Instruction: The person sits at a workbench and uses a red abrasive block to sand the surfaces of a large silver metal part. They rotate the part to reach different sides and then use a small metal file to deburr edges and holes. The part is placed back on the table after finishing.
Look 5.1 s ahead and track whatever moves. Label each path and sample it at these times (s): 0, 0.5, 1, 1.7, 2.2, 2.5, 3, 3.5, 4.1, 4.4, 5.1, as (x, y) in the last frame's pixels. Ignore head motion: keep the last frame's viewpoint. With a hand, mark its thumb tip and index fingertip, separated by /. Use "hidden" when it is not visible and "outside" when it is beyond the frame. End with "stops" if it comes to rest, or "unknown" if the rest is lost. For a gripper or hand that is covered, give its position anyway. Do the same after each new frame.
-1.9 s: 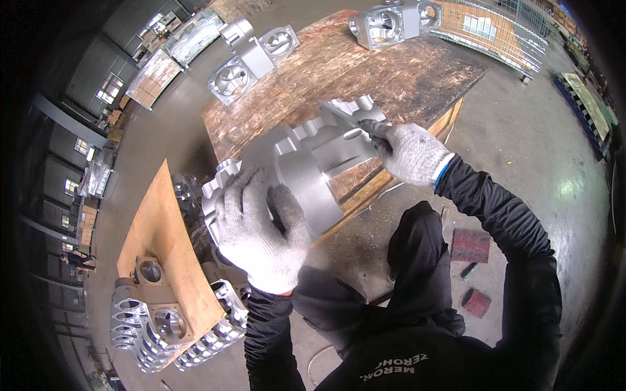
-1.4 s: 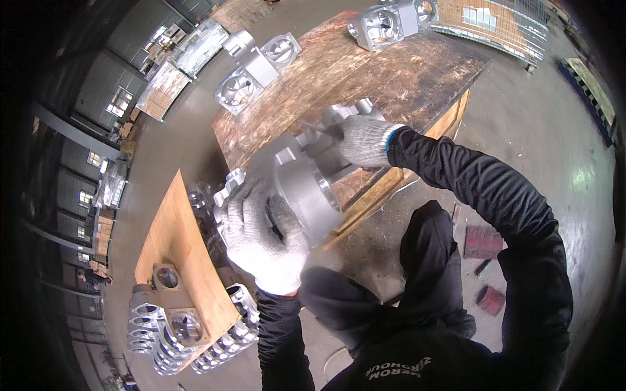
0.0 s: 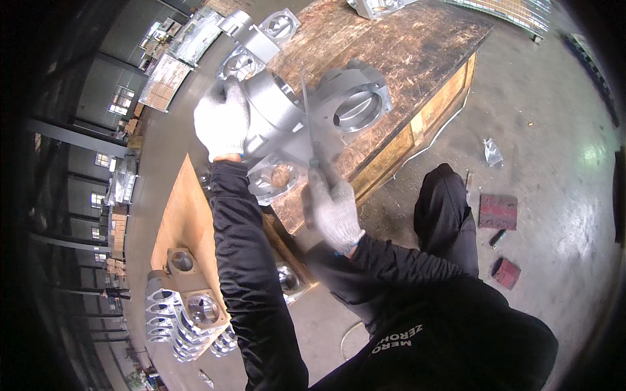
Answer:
large silver metal casting: (296, 125) (302, 116) (296, 114) (288, 117) (277, 120) (273, 124) (271, 139) (264, 151) (283, 189) (294, 192) (287, 193)
metal file with green-black handle: (311, 135) (314, 133) (315, 129) (308, 84) (282, 71) (277, 74) (288, 84) (360, 129) (269, 174) (284, 188) (280, 183)
left hand: (231, 79)/(231, 87) (224, 82)/(226, 89) (220, 86)/(223, 91) (214, 85)/(212, 91) (209, 91)/(202, 91) (209, 85)/(201, 88) (207, 83)/(193, 86) (233, 129)/(249, 123) (341, 228)/(332, 214) (352, 233)/(345, 220) (345, 222)/(331, 209)
right hand: (309, 160)/(299, 167) (319, 143)/(307, 153) (326, 132)/(314, 133) (332, 92)/(313, 84) (317, 80)/(295, 67) (321, 89)/(295, 66) (316, 130)/(310, 98) (352, 152)/(352, 114) (289, 155)/(272, 136) (303, 169)/(291, 160) (311, 165)/(286, 152)

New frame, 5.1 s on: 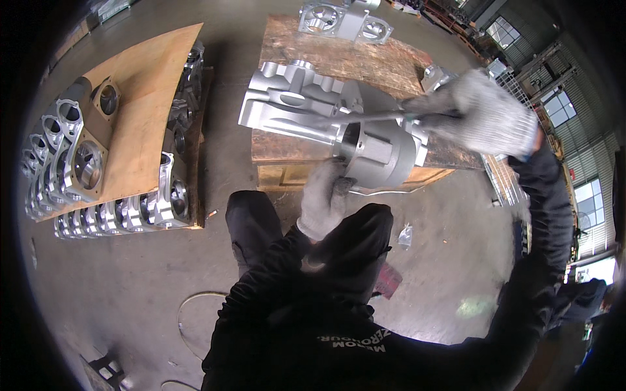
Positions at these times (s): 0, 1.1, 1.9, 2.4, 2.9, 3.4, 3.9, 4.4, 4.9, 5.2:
large silver metal casting: (340, 125) (338, 114) (346, 92) (344, 92) (353, 115) (348, 114) (343, 122) (351, 122) stops
metal file with green-black handle: (381, 116) (364, 94) (391, 52) (367, 66) (400, 111) (387, 124) (362, 122) (355, 149) (338, 189) (330, 193)
left hand: (343, 184)/(345, 166) (357, 131)/(358, 125) (351, 69)/(342, 64) (230, 73)/(251, 80) (259, 117)/(258, 113) (272, 131)/(263, 122) (270, 134)/(260, 122) (316, 179)/(310, 168) (353, 148)/(347, 156) (351, 150)/(341, 157)
right hand: (429, 132)/(412, 110) (420, 99)/(412, 86) (426, 68)/(427, 62) (405, 97)/(387, 77) (431, 139)/(427, 125) (411, 171)/(403, 149) (383, 163)/(371, 142) (354, 186)/(363, 164) (338, 215)/(337, 193) (324, 219)/(330, 196)

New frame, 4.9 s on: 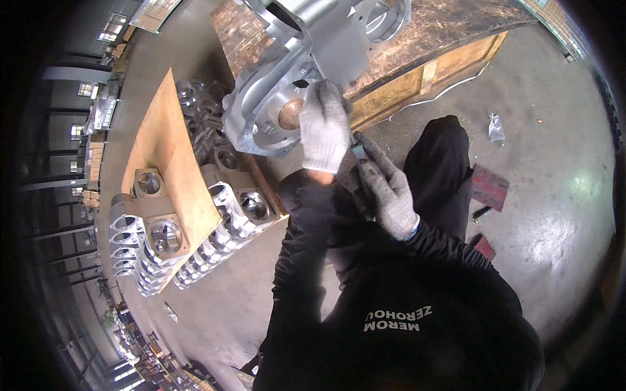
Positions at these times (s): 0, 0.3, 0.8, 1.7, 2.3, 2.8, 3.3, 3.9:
metal file with green-black handle: (350, 137) (343, 147) (352, 103) (334, 104) (348, 100) (304, 138) (309, 133) (340, 64)
left hand: (330, 84)/(339, 92) (326, 89)/(331, 99) (338, 82)/(343, 86) (334, 89)/(326, 91) (333, 79)/(340, 86) (274, 118)/(296, 115) (285, 118)/(301, 112) (305, 52)/(344, 66)
right hand: (364, 169)/(357, 140) (350, 182)/(348, 149) (381, 152)/(374, 126) (350, 160)/(350, 132) (374, 147)/(368, 119) (349, 183)/(331, 156) (357, 185)/(348, 168) (398, 81)/(374, 57)

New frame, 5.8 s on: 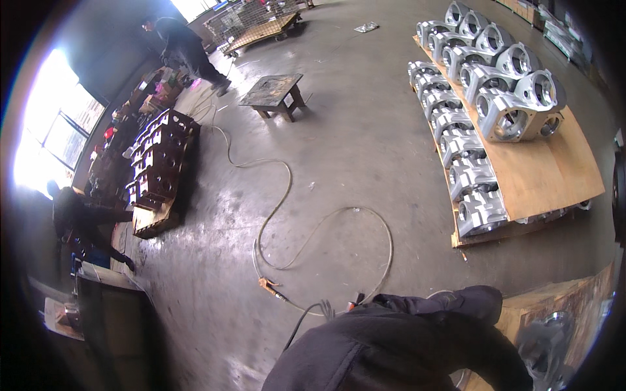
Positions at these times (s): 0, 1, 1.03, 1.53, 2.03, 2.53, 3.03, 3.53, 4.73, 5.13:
large silver metal casting: (543, 352) (541, 374) (541, 372) (537, 373) (537, 372) (539, 369) (538, 377) (540, 375) (542, 367) (542, 367)
metal file with green-black handle: hidden hidden hidden (562, 359) (567, 346) (567, 343) (571, 318) (567, 319) (578, 303) (575, 306)
left hand: (559, 355)/(562, 350) (542, 341)/(560, 316) (538, 341)/(559, 313) (527, 333)/(553, 306) (525, 337)/(551, 309) (526, 337)/(553, 306) (524, 342)/(553, 307) (525, 345)/(555, 306) (522, 330)/(538, 287) (510, 319)/(514, 294)

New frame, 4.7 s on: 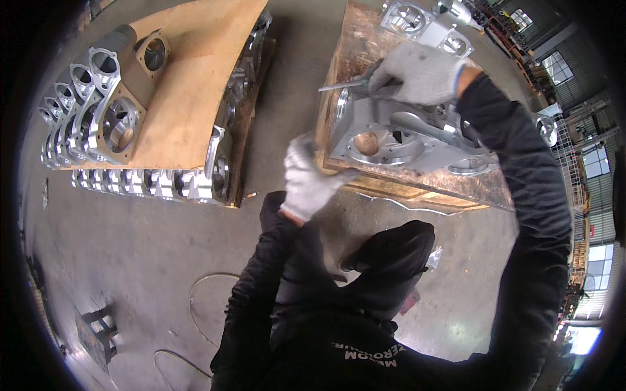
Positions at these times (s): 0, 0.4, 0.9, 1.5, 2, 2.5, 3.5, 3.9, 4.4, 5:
large silver metal casting: (416, 132) (416, 132) (416, 132) (416, 132) (416, 132) (416, 132) (422, 126) (431, 119) (430, 102) (425, 115)
metal file with green-black handle: (357, 83) (358, 88) (363, 90) (368, 116) (362, 155) (513, 174) (486, 213) (492, 172) (486, 210) (469, 204)
left hand: (350, 169)/(304, 137) (324, 192)/(296, 177) (341, 215)/(322, 190) (351, 222)/(331, 196) (341, 209)/(340, 195) (328, 93)/(319, 84) (330, 59)/(341, 55) (339, 66)/(347, 60) (447, 16)/(431, 25) (399, 47)/(394, 51)
right hand: (395, 90)/(379, 83) (402, 91)/(382, 82) (404, 101)/(386, 88) (408, 125)/(388, 118) (392, 178)/(383, 167) (498, 189)/(498, 185) (482, 205)/(479, 195) (493, 170)/(489, 167) (470, 201)/(473, 197) (465, 224)/(465, 214)

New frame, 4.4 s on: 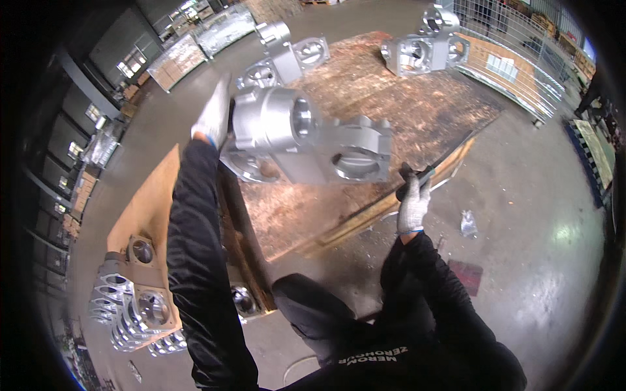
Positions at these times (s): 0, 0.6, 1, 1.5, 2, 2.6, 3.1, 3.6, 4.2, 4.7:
large silver metal casting: (298, 142) (291, 168) (276, 216) (273, 223) (277, 223) (279, 231) (280, 239) (278, 241) (274, 234) (275, 234)
metal file with green-black handle: (435, 166) (409, 181) (397, 217) (395, 211) (384, 189) (403, 196) (416, 195) (410, 196) (377, 187) (398, 181)
left hand: (227, 81)/(239, 90) (208, 168)/(217, 164) (244, 289)/(230, 279) (247, 294)/(231, 286) (242, 294)/(239, 283) (237, 301)/(234, 289) (257, 303)/(236, 301) (251, 306)/(237, 301) (253, 302)/(234, 295) (252, 300)/(231, 296)
right hand: (410, 176)/(414, 167) (419, 204)/(417, 191) (416, 242)/(412, 221) (414, 241)/(408, 213) (408, 211)/(397, 195) (433, 216)/(421, 200) (447, 207)/(431, 194) (449, 209)/(431, 194) (416, 205)/(402, 190) (428, 200)/(418, 184)

